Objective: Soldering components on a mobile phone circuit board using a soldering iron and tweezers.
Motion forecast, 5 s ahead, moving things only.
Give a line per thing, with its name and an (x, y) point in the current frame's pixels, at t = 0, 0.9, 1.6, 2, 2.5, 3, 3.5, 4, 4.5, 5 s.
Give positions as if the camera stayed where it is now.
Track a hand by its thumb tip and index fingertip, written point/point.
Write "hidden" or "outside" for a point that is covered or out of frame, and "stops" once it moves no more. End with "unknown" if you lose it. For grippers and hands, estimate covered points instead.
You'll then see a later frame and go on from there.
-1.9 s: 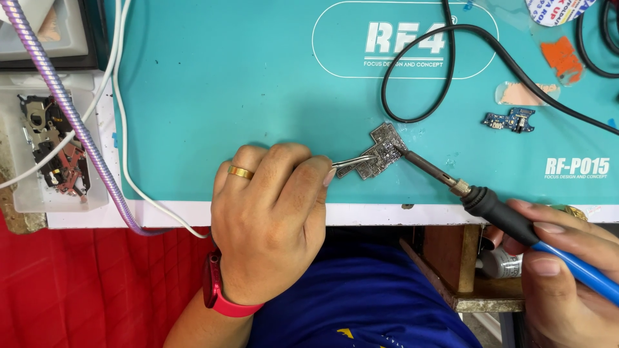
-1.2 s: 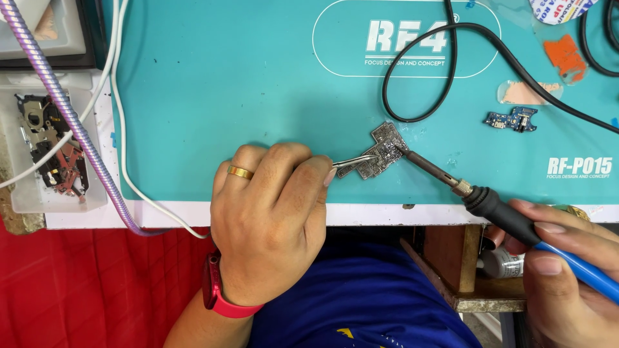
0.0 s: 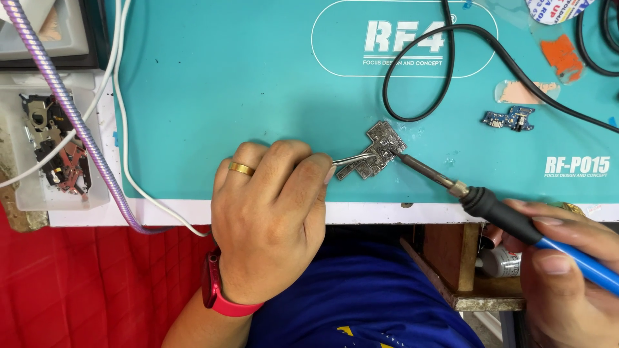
blue and black soldering iron: (501, 215) (501, 213) (500, 214) (498, 213) (500, 211) (506, 212) (509, 212) (514, 215) (514, 217) (519, 216)
right hand: (548, 257)/(545, 225) (545, 256)/(548, 222) (545, 259)/(548, 229) (538, 256)/(542, 224) (537, 251)/(541, 226) (544, 256)/(551, 225) (554, 258)/(556, 228) (562, 260)/(561, 233) (564, 260)/(562, 238) (572, 263)/(568, 237)

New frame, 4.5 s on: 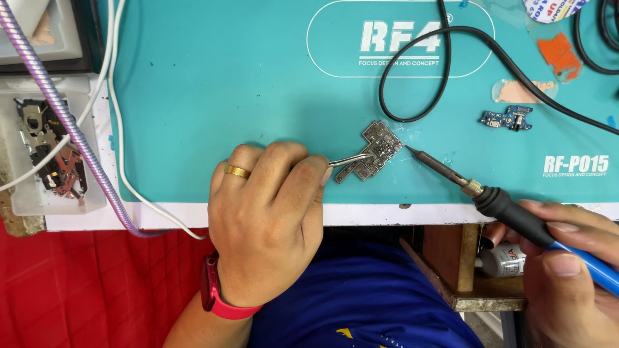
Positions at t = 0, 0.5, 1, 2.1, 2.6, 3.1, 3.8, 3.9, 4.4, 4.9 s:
blue and black soldering iron: (514, 217) (519, 216) (601, 222) (481, 230) (479, 226) (480, 233) stops
left hand: (314, 163)/(322, 171) (317, 162)/(321, 172) (307, 177)/(307, 169) (316, 173)/(313, 174) (314, 167)/(319, 169) stops
right hand: (563, 260)/(562, 237) (572, 262)/(568, 236) outside (494, 253)/(492, 233) (491, 257)/(488, 228) (496, 263)/(493, 241) (502, 262)/(499, 243) (501, 261)/(495, 243) (492, 266)/(493, 242) (496, 264)/(498, 244)

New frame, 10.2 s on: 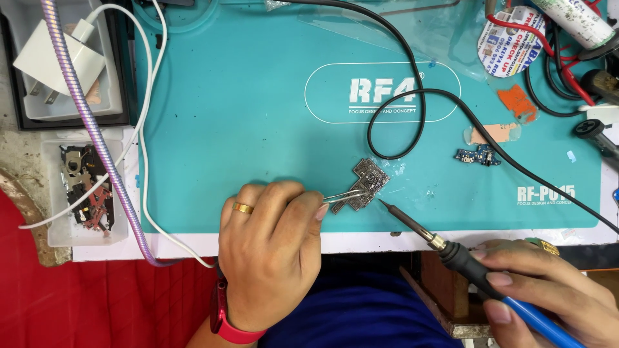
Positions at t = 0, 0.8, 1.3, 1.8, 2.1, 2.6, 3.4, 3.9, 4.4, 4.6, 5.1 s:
blue and black soldering iron: (474, 270) (465, 270) (465, 269) (466, 270) (465, 271) (488, 248) (473, 251) (469, 249) (472, 254) (471, 252) (461, 251)
metal tweezers: (336, 198) (336, 201) (336, 201) (335, 201) (336, 201) (333, 201) (333, 193) (334, 194) (327, 185) (332, 191) (336, 195)
right hand: (494, 300)/(492, 275) (482, 296)/(479, 276) (483, 294)/(482, 275) (483, 297)/(483, 277) (482, 294)/(482, 277) (505, 281)/(518, 258) (484, 279)/(493, 255) (478, 280)/(486, 254) (489, 287)/(496, 256) (488, 286)/(495, 257) (470, 281)/(477, 256)

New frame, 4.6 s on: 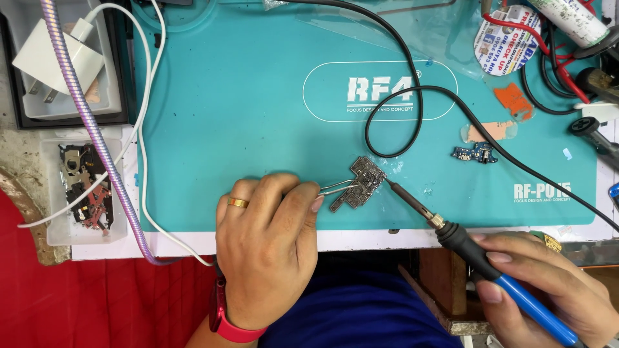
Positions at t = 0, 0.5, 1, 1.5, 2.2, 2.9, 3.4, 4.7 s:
blue and black soldering iron: (468, 249) (459, 248) (460, 248) (454, 255) (452, 257) (457, 250) (455, 249) (461, 250)
right hand: (484, 282)/(492, 254) (467, 278)/(474, 253) (470, 279)/(474, 254) (468, 288)/(472, 262) (457, 285)/(464, 263) (465, 279)/(474, 258) (464, 281)/(472, 258) (472, 283)/(475, 253)

